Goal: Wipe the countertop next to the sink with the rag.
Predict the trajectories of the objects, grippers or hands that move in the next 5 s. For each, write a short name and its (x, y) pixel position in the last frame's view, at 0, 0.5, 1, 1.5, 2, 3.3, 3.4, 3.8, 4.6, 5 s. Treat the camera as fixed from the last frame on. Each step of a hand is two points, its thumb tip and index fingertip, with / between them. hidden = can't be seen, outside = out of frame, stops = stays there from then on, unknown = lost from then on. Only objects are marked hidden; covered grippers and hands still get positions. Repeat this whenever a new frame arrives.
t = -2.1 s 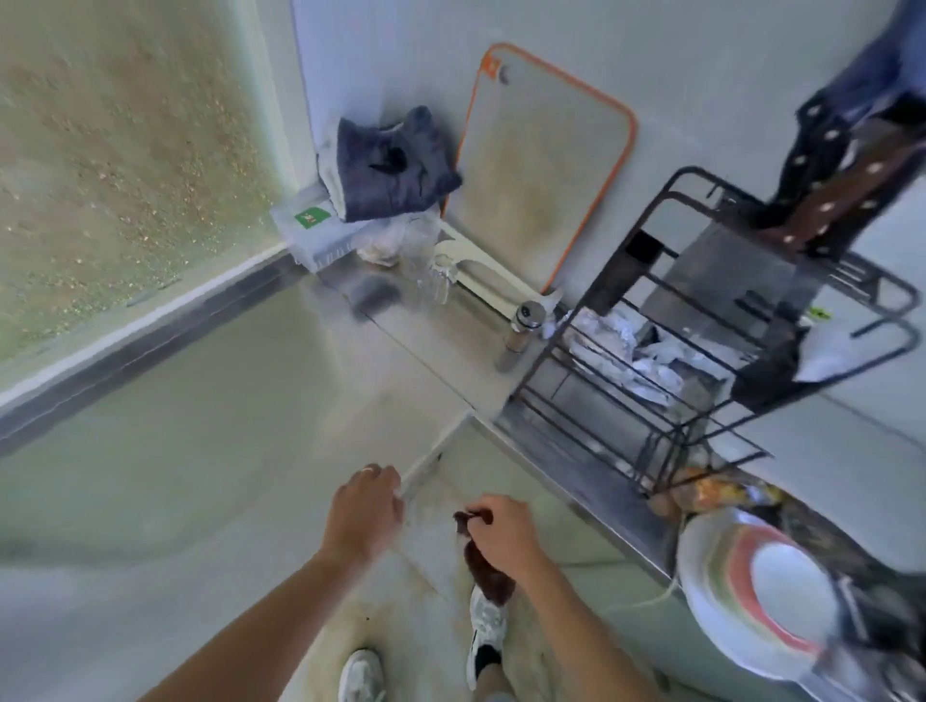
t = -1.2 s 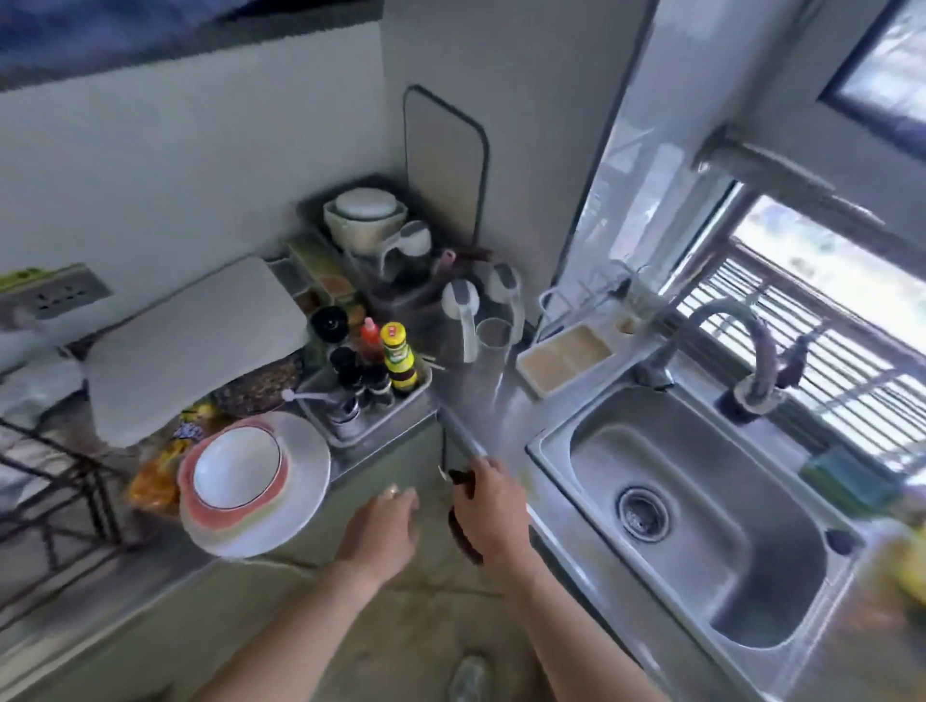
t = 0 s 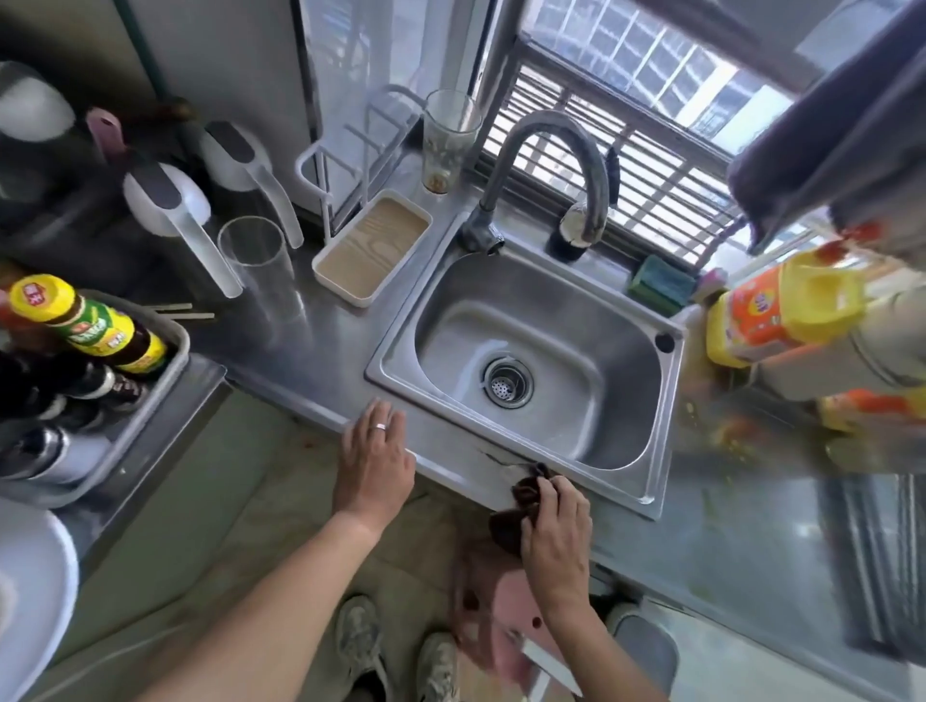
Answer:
dark brown rag: (518, 514) (501, 447) (655, 517) (695, 547) (712, 465) (732, 471) (724, 458) (696, 420) (829, 564) (764, 479)
left hand: (397, 456)/(397, 426) (425, 457)/(418, 423) (544, 513)/(537, 482) (661, 532)/(664, 490) (671, 510)/(669, 473) (687, 486)/(677, 448) (688, 482)/(677, 443) (682, 480)/(673, 439) (713, 517)/(711, 475) (712, 530)/(723, 485)
right hand: (530, 526)/(543, 488) (495, 488)/(496, 447) (660, 559)/(656, 521) (676, 557)/(686, 518) (708, 463)/(716, 434) (746, 472)/(763, 443) (707, 482)/(722, 448) (685, 433)/(692, 403) (848, 583)/(852, 564) (757, 503)/(762, 470)

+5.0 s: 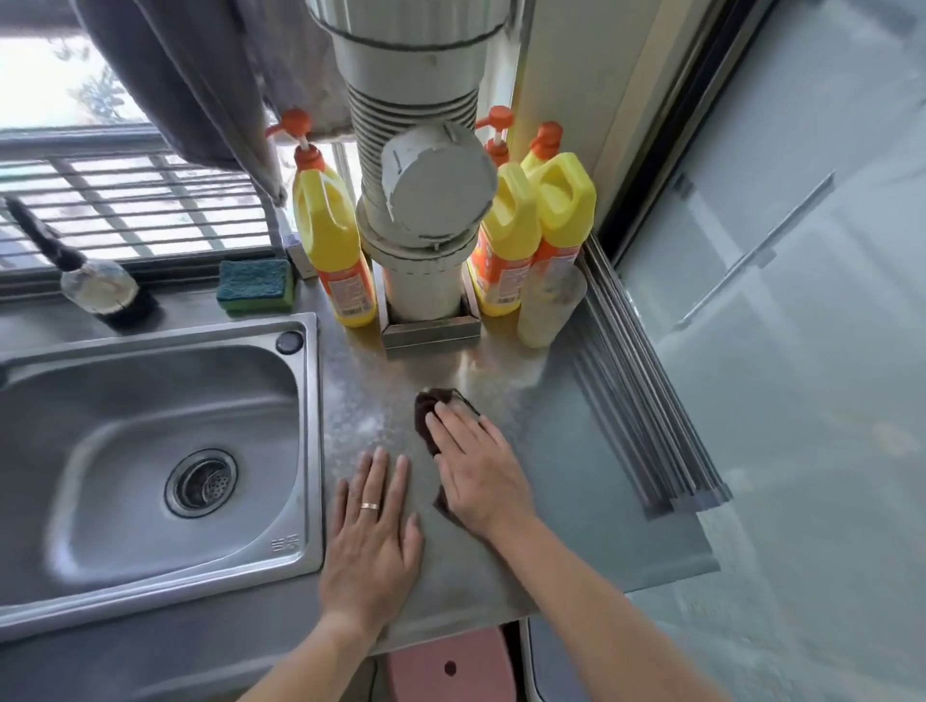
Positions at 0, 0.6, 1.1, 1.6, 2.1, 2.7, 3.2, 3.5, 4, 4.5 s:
dark brown rag: (438, 423) (525, 399) (441, 505) (559, 476) (447, 471) (462, 438) (606, 495) (448, 542) (434, 497) (183, 649)
left hand: (411, 519)/(398, 461) (407, 518)/(396, 458) (396, 517)/(391, 469) (388, 545)/(388, 496) (388, 544)/(387, 497) (388, 545)/(389, 493) (401, 588)/(390, 511) (399, 590)/(392, 517) (224, 643)/(231, 566) (20, 616)/(46, 575)
right hand: (441, 455)/(435, 413) (538, 422)/(537, 393) (443, 530)/(439, 490) (554, 494)/(566, 449) (441, 479)/(436, 447) (459, 458)/(464, 420) (622, 526)/(620, 491) (468, 569)/(453, 540) (444, 512)/(449, 475) (194, 616)/(196, 605)

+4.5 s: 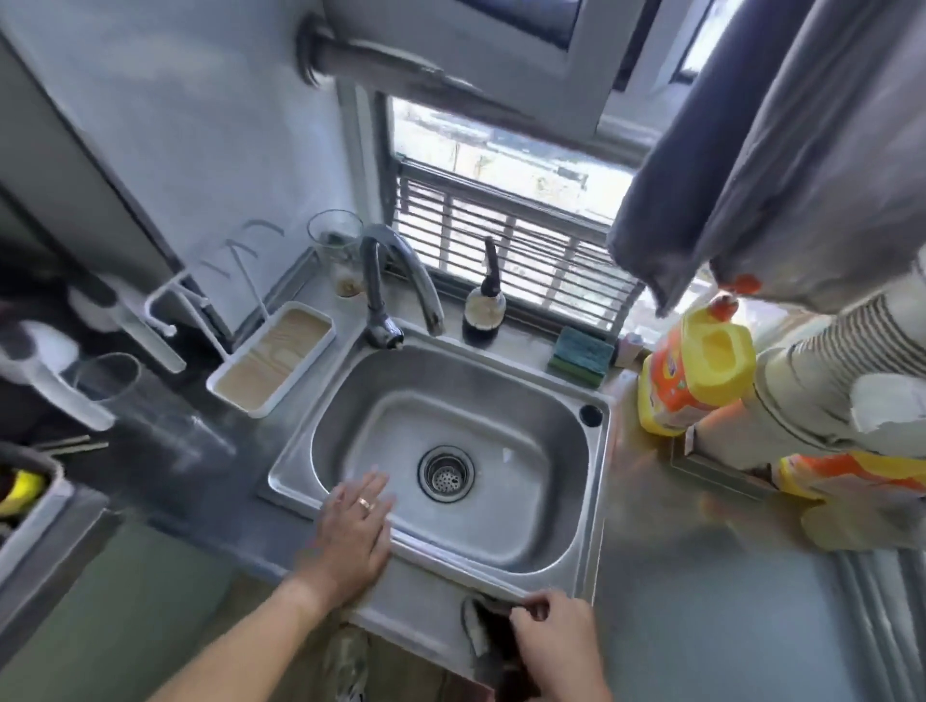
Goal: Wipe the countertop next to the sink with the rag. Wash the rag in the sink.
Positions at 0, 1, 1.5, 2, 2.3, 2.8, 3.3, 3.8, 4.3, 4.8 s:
dark brown rag: (499, 637) (430, 396) (425, 398) (434, 417) (421, 434) (435, 408) (438, 421) (437, 409) (434, 430) (427, 405)
left hand: (385, 529)/(392, 502) (407, 338)/(399, 343) (405, 345)/(395, 337) (444, 385)/(459, 395) (407, 396)/(415, 390) (423, 388)/(435, 400) (420, 384)/(449, 395) (412, 388)/(414, 396) (416, 399)/(443, 417) (399, 382)/(444, 394)
right hand: (514, 615)/(512, 606) (440, 368)/(442, 368) (433, 377)/(435, 371) (439, 374)/(457, 360) (427, 410)/(433, 422) (475, 377)/(460, 386) (433, 393)/(438, 399) (473, 398)/(462, 398) (451, 399)/(449, 412) (428, 403)/(438, 409)

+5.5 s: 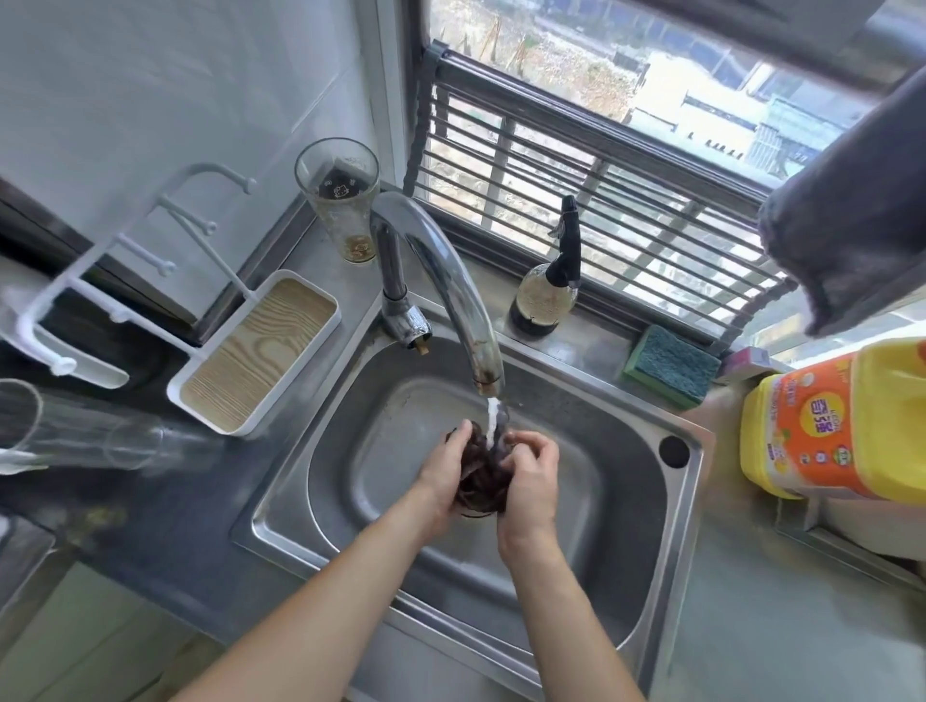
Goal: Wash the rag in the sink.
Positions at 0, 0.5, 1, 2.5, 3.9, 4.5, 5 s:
dark brown rag: (482, 473) (477, 445) (490, 449) (464, 447) (466, 466) (475, 473) (459, 469)
left hand: (464, 422)/(495, 444) (464, 449)/(484, 437) (475, 419)/(503, 443) (458, 413)/(463, 429) (444, 437)/(456, 425) (492, 437)/(497, 457) (470, 423)/(472, 440)
right hand: (509, 457)/(505, 439) (518, 411)/(498, 435) (476, 425)/(483, 427) (462, 433)/(466, 457) (480, 451)/(468, 458) (504, 427)/(488, 441) (481, 433)/(466, 458)

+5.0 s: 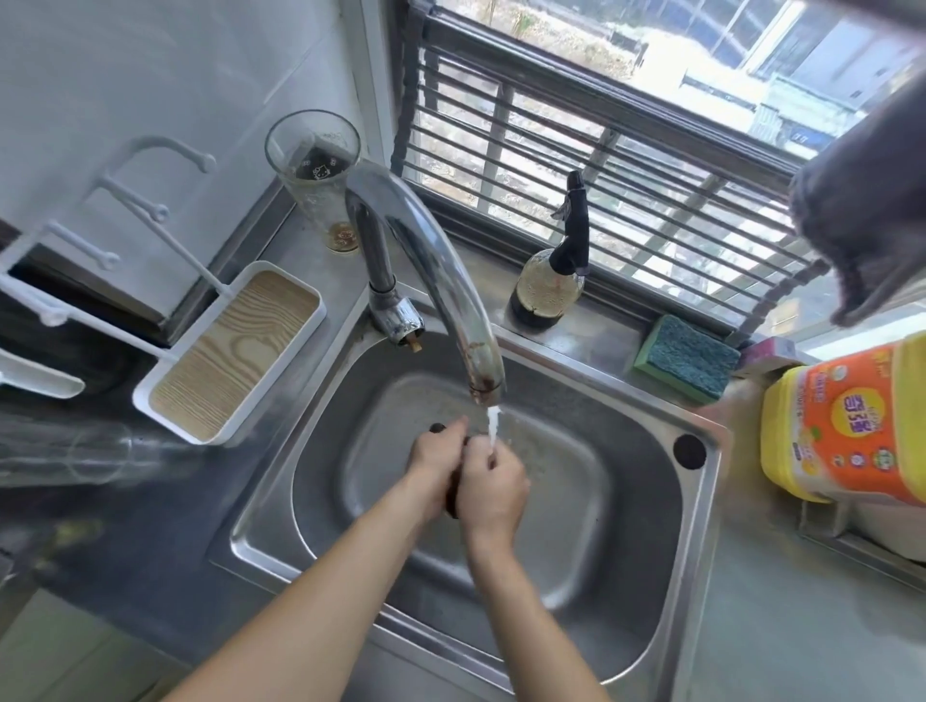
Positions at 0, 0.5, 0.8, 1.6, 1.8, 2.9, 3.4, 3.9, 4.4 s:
dark brown rag: (457, 475) (461, 475) (458, 461) (467, 477) (449, 476) (455, 454) (448, 476) (471, 467) (458, 464)
left hand: (469, 423)/(472, 442) (458, 424)/(494, 461) (438, 417)/(440, 425) (476, 437)/(480, 459) (462, 426)/(473, 446) (467, 420)/(467, 439) (464, 426)/(468, 443) (477, 422)/(492, 448) (460, 425)/(457, 431)
right hand: (481, 436)/(465, 463) (468, 423)/(464, 443) (511, 433)/(497, 462) (504, 420)/(488, 440) (473, 426)/(464, 450) (471, 441)/(457, 448) (481, 430)/(464, 457) (511, 417)/(486, 443) (473, 439)/(464, 453)

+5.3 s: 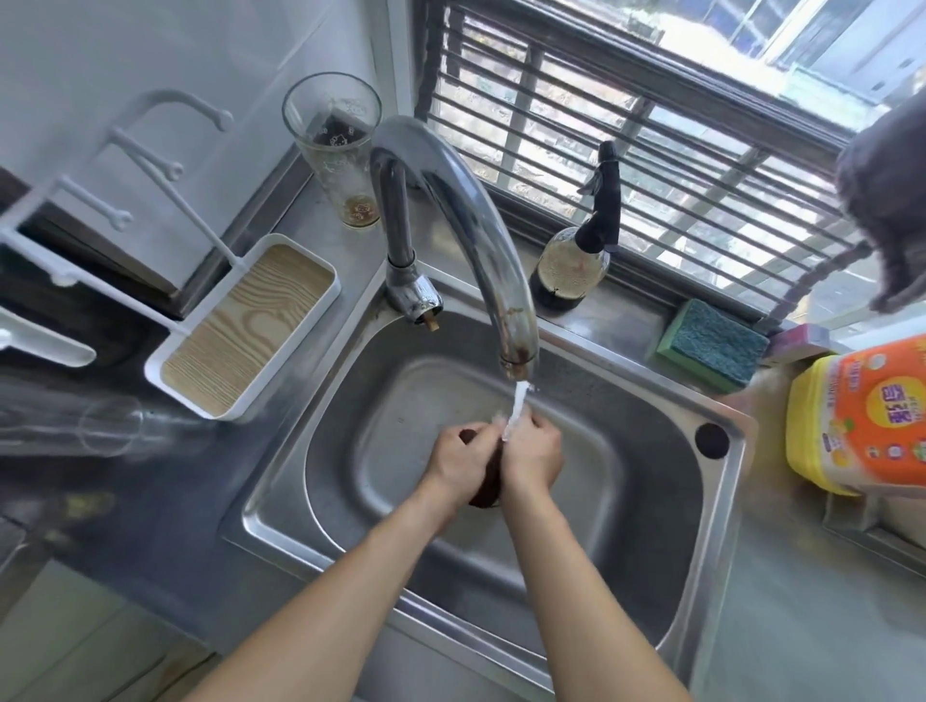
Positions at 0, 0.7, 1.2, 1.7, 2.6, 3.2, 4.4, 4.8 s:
dark brown rag: (486, 470) (462, 489) (482, 443) (479, 455) (468, 482) (485, 454) (444, 456) (489, 434)
left hand: (495, 431)/(502, 460) (481, 420)/(492, 445) (482, 461)/(478, 426) (463, 415)/(490, 437) (479, 416)/(494, 446) (463, 400)/(520, 447) (467, 389)/(474, 417) (481, 397)/(484, 393)
right hand: (526, 411)/(507, 426) (504, 411)/(486, 430) (525, 420)/(508, 435) (513, 416)/(491, 419) (499, 412)/(490, 443) (519, 384)/(507, 400) (477, 412)/(459, 438) (518, 417)/(491, 422)

